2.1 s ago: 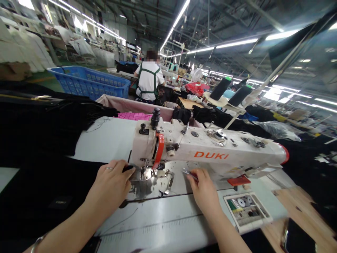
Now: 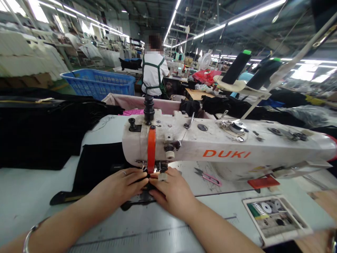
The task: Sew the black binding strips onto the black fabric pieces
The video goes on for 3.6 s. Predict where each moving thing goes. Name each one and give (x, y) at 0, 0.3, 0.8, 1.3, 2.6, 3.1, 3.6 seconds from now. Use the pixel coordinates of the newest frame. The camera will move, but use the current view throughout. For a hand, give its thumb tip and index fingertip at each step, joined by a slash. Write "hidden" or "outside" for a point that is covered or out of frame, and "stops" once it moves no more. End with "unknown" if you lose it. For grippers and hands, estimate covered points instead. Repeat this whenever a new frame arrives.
left hand: (133, 185)/(148, 182) (142, 192)/(147, 181) (135, 194)/(151, 186) (140, 190)/(148, 184) (120, 191)/(137, 184) (138, 196)/(148, 188) (140, 184)/(148, 183)
right hand: (150, 192)/(148, 184) (151, 192)/(149, 184) (159, 186)/(154, 187) (160, 189)/(154, 186) (157, 187)/(151, 186) (153, 188)/(149, 189) (154, 183)/(149, 186)

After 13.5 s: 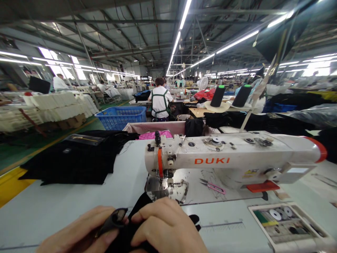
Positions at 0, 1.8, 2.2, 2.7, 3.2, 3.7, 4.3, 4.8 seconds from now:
black fabric piece with label and zipper strip: (129, 228) (114, 247) (125, 213) (127, 213) (127, 208) (128, 209) (126, 206) (129, 205)

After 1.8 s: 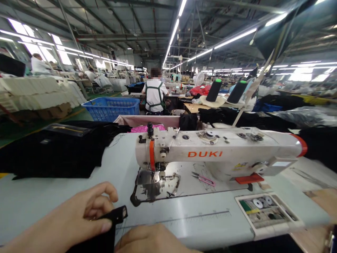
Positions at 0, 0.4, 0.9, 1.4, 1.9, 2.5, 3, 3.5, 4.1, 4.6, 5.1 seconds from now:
black fabric piece with label and zipper strip: (100, 240) (113, 206) (116, 206) (116, 201) (117, 201) (115, 199) (118, 198) (117, 197) (116, 199) (118, 193) (118, 191)

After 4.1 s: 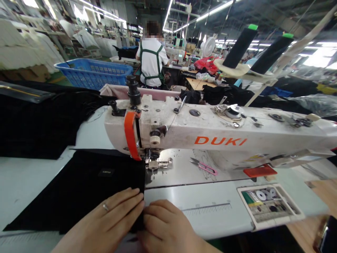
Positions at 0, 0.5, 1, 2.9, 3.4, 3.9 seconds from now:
black fabric piece with label and zipper strip: (92, 188) (96, 180) (96, 178) (98, 140) (105, 172) (115, 215)
left hand: (114, 227)/(142, 205) (123, 216)/(142, 205) (117, 218)/(136, 215) (136, 163)/(139, 162) unknown
right hand: (136, 229)/(135, 234) (139, 222)/(140, 228) (141, 226)/(136, 229) (148, 179)/(143, 181) (157, 174)/(156, 175) (147, 196)/(137, 192)

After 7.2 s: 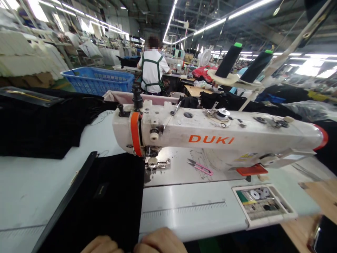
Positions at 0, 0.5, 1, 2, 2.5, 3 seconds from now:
black fabric piece with label and zipper strip: hidden (110, 181) (110, 163) (110, 145) (102, 166) (90, 199)

